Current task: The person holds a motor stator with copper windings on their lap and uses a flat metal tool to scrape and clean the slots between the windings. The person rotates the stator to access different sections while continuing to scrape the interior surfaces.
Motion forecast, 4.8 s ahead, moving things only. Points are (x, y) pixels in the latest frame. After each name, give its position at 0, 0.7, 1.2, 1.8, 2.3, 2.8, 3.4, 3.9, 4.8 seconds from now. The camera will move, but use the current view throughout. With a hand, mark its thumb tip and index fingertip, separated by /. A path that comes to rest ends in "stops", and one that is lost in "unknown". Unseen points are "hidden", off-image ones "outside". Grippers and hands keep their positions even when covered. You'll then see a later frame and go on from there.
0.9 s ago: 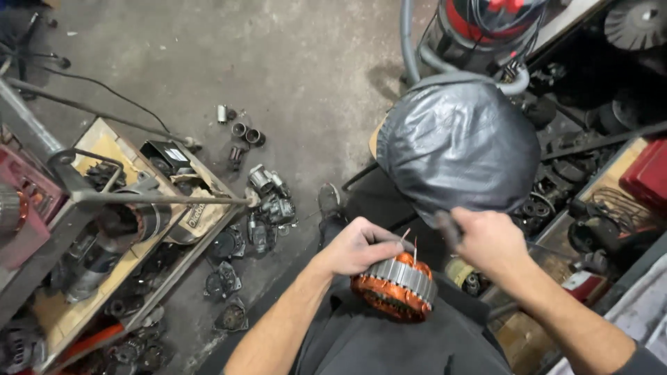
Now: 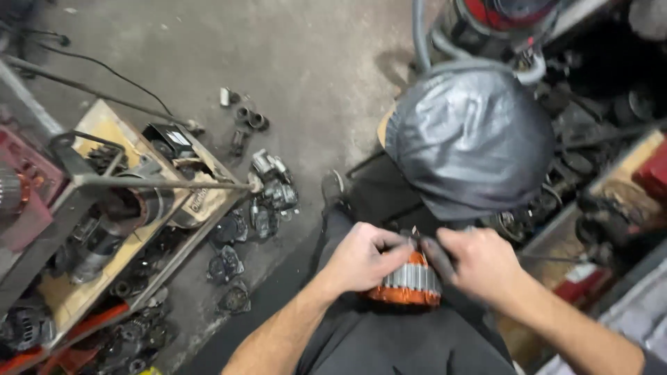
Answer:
motor stator with copper windings: (403, 279) (406, 291) (387, 317) (362, 303) (313, 292) (303, 294) (298, 299) (300, 302) (307, 287)
flat metal scraping blade: (429, 246) (478, 223) (447, 218) (440, 230) (386, 278) (374, 279) (399, 265) (410, 261) (381, 264)
left hand: (410, 250)/(409, 251) (416, 272)/(417, 263) (413, 280)/(417, 278) (399, 268)/(407, 268) (356, 266)/(368, 274) (345, 265)/(354, 270) (336, 264)/(342, 263) (339, 267)/(345, 267) (349, 259)/(353, 270)
right hand: (429, 246)/(453, 254) (462, 212)/(484, 226) (442, 237)/(436, 233) (421, 247)/(423, 242) (387, 287)/(408, 297) (369, 292)/(388, 300) (402, 300)/(408, 294) (394, 281)/(415, 290) (378, 282)/(398, 292)

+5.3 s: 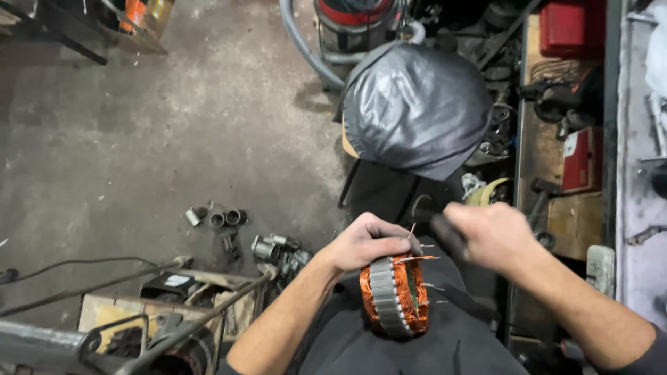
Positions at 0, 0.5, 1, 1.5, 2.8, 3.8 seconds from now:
motor stator with copper windings: (394, 295) (391, 293) (390, 294) (392, 300) (416, 317) (390, 287)
flat metal scraping blade: (436, 223) (425, 222) (419, 233) (428, 230) (444, 220) (428, 226)
left hand: (407, 246)/(417, 250) (391, 244)/(405, 252) (391, 247)/(405, 255) (409, 251)/(418, 252) (419, 262)/(413, 271) (398, 241)/(409, 244)
right hand: (441, 243)/(459, 233) (427, 243)/(443, 232) (426, 250)/(439, 239) (434, 242)/(454, 235) (448, 240)/(469, 234) (439, 242)/(450, 231)

